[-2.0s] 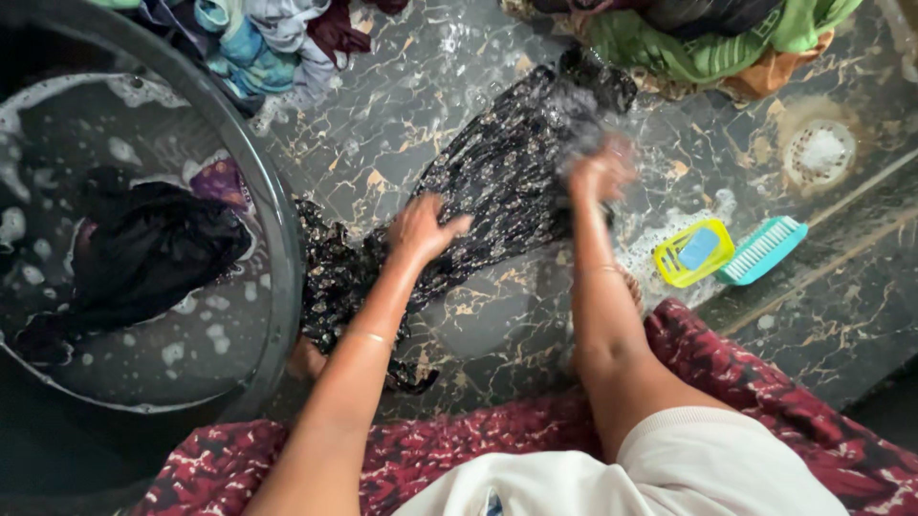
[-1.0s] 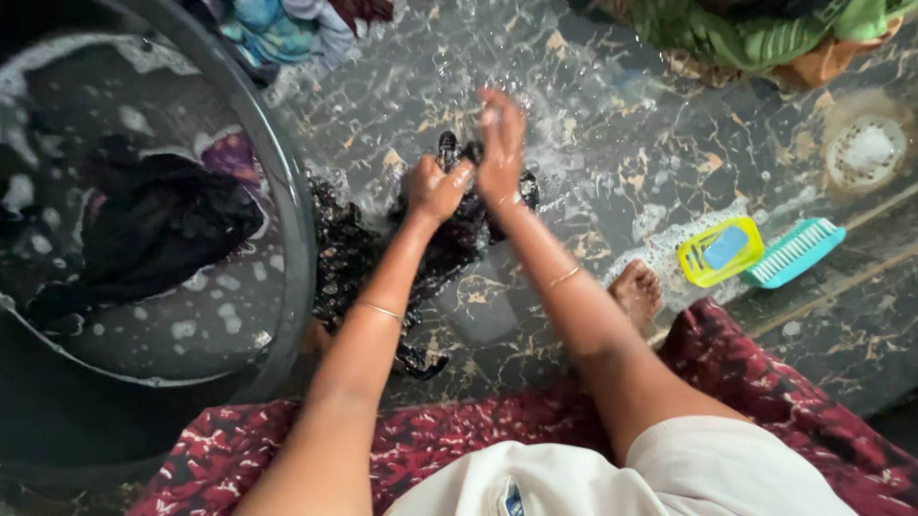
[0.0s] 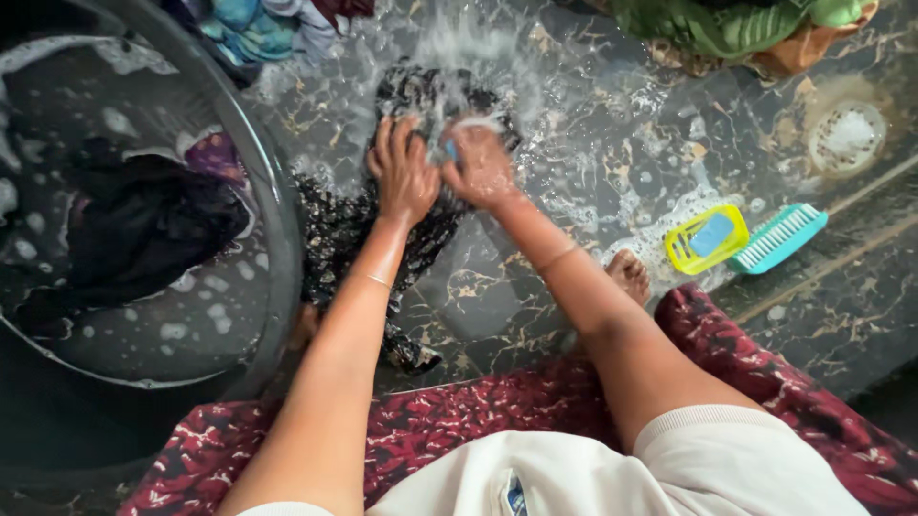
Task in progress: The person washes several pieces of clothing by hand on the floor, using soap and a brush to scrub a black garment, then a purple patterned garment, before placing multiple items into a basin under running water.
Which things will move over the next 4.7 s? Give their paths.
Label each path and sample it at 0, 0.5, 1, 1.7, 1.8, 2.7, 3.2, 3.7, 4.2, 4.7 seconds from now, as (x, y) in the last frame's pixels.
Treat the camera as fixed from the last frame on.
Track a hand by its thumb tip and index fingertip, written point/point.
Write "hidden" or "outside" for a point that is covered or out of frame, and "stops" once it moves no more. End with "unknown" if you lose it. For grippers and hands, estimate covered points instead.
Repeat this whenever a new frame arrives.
black floral garment: (416, 172) (437, 180) (569, 131) (490, 189) (477, 191) (463, 197) (470, 172) (471, 182) (469, 205) (453, 216)
blue soap bar: (450, 149) (704, 162) (710, 240) stops
left hand: (431, 157)/(422, 130) (425, 155)/(373, 144) (564, 142)/(561, 114) (460, 120)/(443, 124) (477, 103)/(445, 106) (437, 135)/(416, 134) (473, 173)/(454, 157) (471, 106)/(440, 99) (461, 137)/(437, 131) (478, 295)/(466, 248)
right hand: (449, 154)/(450, 126) (679, 152)/(692, 149) (690, 150)/(717, 141) (534, 113)/(552, 122) (501, 105)/(491, 93) (518, 142)/(541, 116) (460, 138)/(478, 101) (483, 111)/(505, 104) (466, 137)/(475, 95) (484, 300)/(471, 257)

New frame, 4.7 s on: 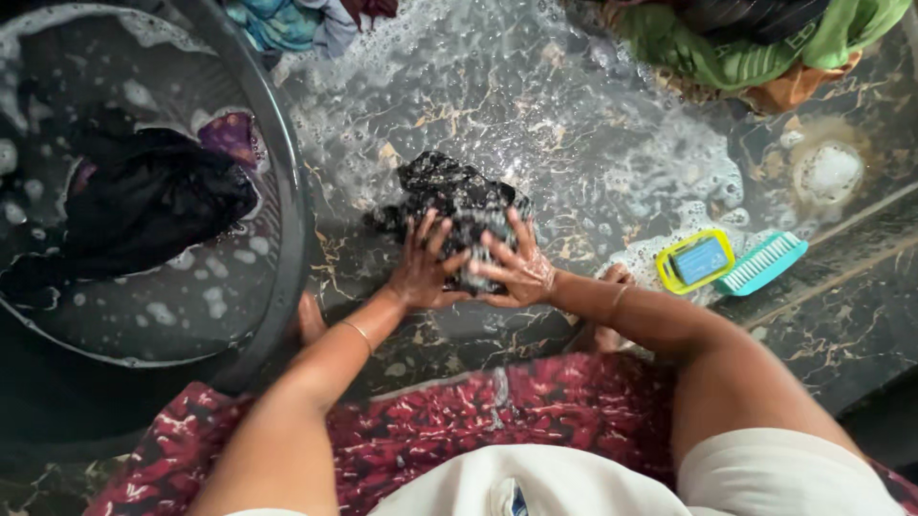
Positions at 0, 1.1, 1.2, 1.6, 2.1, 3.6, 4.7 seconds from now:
black floral garment: (459, 215) (499, 149) (559, 61) outside (608, 70) stops
plain black garment: (151, 204) (151, 204) (151, 204) (151, 204) (151, 204) (131, 168) (709, 85)
left hand: (473, 296)/(469, 248) (509, 128)/(458, 61) (557, 69)/outside (622, 101)/(608, 43) (590, 130)/(576, 92) outside (477, 70)/(491, 64)
right hand: (478, 303)/(473, 258) (507, 130)/(539, 103) (573, 64)/(624, 30) outside (630, 2)/outside (300, 190)/(288, 145) outside

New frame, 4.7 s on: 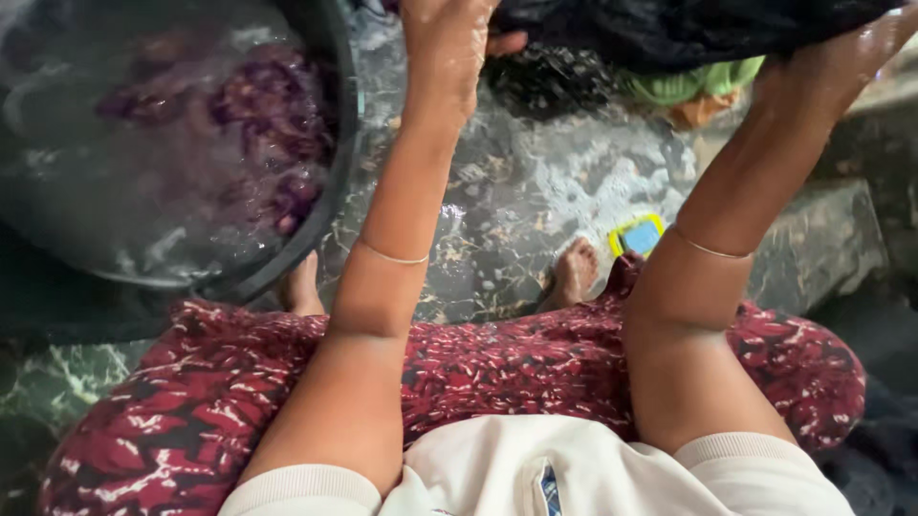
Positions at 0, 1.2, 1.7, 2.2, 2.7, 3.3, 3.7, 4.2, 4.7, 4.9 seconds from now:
plain black garment: (660, 29) (523, 116) (513, 114) (513, 121) (518, 127) (533, 154) (557, 119) (460, 71) (545, 31) (543, 123)
left hand: outside (426, 41)/(398, 16) (427, 157)/(416, 116) (406, 132)/(411, 126) (419, 130)/(379, 110) (426, 71)/(420, 85) (543, 46)/(538, 54) outside outside (427, 31)/(417, 62)
right hand: outside (383, 265)/(373, 239) (516, 216)/(533, 189) (554, 172)/(591, 150) (700, 114)/(698, 120) (691, 107)/(691, 102) (570, 100)/(562, 56) (599, 148)/(614, 141) (819, 121)/(821, 135) (725, 170)/(728, 180)

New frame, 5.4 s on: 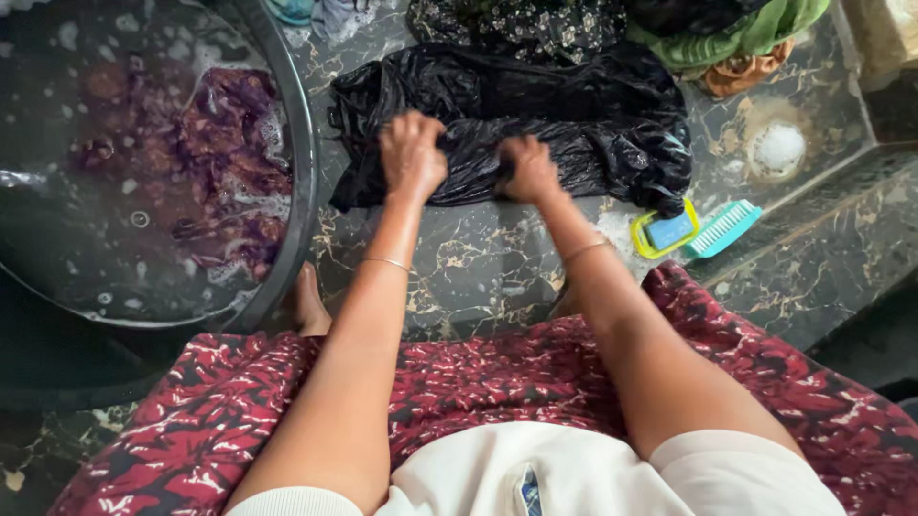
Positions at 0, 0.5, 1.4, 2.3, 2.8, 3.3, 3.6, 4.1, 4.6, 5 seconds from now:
plain black garment: (509, 126) (503, 151) (513, 143) (481, 178) (481, 178) (481, 178) (481, 178) (481, 178) (512, 152) (496, 157)
blue soap bar: (668, 229) (668, 229) hidden (474, 41) (443, 92) (509, 142) (495, 143) (457, 171) (427, 165) (414, 186)
left hand: (433, 150)/(438, 127) (434, 219)/(420, 222) (456, 161)/(449, 158) (188, 75)/(203, 60) (326, 24)/(361, 36) outside (125, 66)/(158, 64) (480, 145)/(471, 146) (350, 211)/(324, 180) (350, 204)/(302, 173)
right hand: (503, 185)/(505, 154) (564, 152)/(584, 161) (654, 205)/(699, 207) outside (521, 32)/(465, 29) (515, 89)/(508, 135) (488, 133)/(484, 109) (453, 110)/(431, 121) (416, 190)/(415, 171) (571, 154)/(583, 136)

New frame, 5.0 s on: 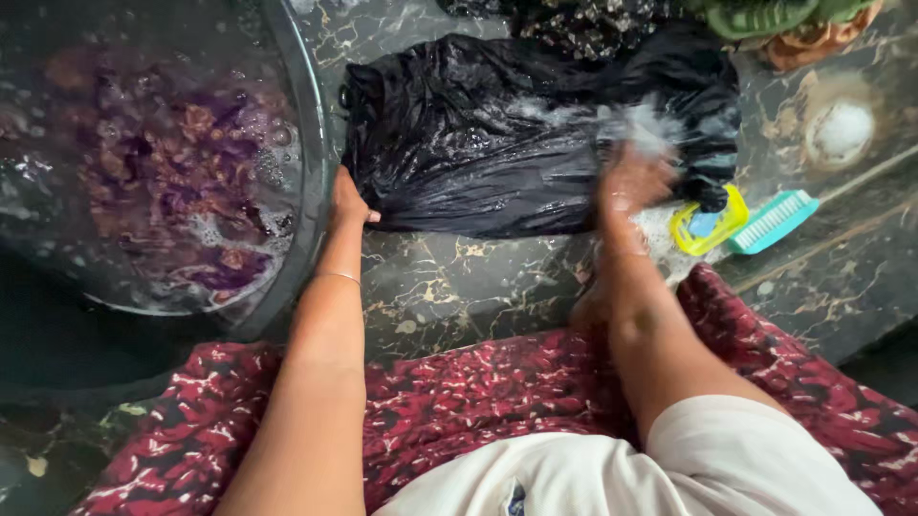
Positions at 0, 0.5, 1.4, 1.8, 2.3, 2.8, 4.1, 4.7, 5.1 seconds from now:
plain black garment: (534, 140) (533, 145) (526, 146) (528, 153) (523, 165) (540, 172) (559, 103) (545, 146) (525, 157)
blue soap bar: (446, 171) (430, 197) (630, 128) (425, 148) (642, 137) (671, 113) (760, 98) (424, 141) (637, 112)
left hand: (380, 191)/(333, 158) (367, 208)/(342, 180) (345, 164)/(328, 166) (432, 182)/(426, 186) (424, 244)/(419, 228) (422, 184)/(397, 168) (405, 99)/(422, 73) (425, 198)/(392, 174) (424, 204)/(386, 181)
right hand: (617, 138)/(632, 117) (439, 221)/(417, 209) (606, 135)/(619, 117) (437, 164)/(440, 132) (641, 120)/(679, 120) (652, 123)/(654, 83) (733, 106)/(784, 88) (420, 181)/(397, 145) (611, 108)/(636, 82)

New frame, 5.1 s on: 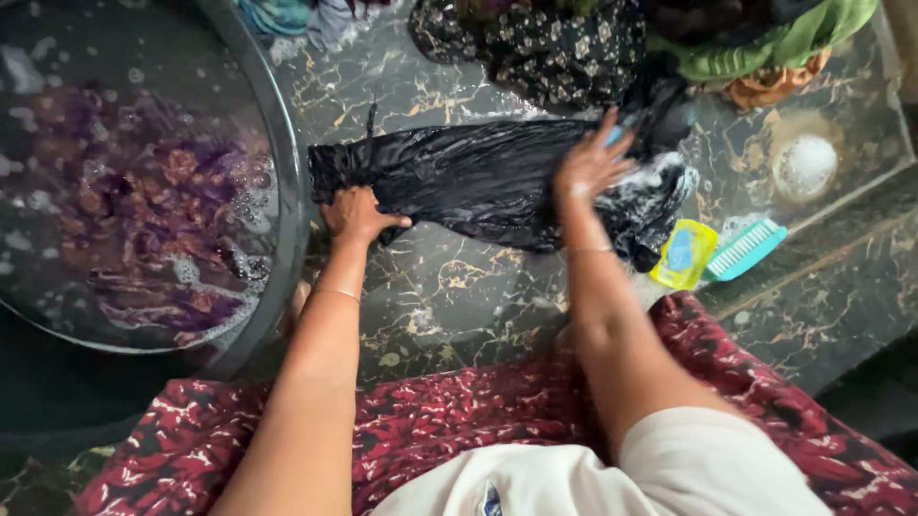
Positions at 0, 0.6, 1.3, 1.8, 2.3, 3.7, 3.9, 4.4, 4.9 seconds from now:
plain black garment: (509, 179) (506, 181) (477, 184) (462, 200) (442, 198) hidden (508, 97) (486, 140) (493, 144)
blue soap bar: (614, 138) (646, 143) (440, 167) (589, 163) hidden (710, 128) (677, 107) (427, 201) (441, 175)
left hand: (411, 224)/(374, 202) (407, 207)/(377, 187) (364, 238)/(354, 233) (453, 268)/(396, 178) (453, 273)/(395, 190) unknown
right hand: (589, 133)/(612, 110) (622, 148)/(632, 124) (438, 204)/(418, 169) (576, 177)/(574, 159) (460, 187)/(459, 166) (741, 103)/(762, 97) (720, 82)/(726, 68) (425, 218)/(409, 202) (456, 192)/(446, 166)

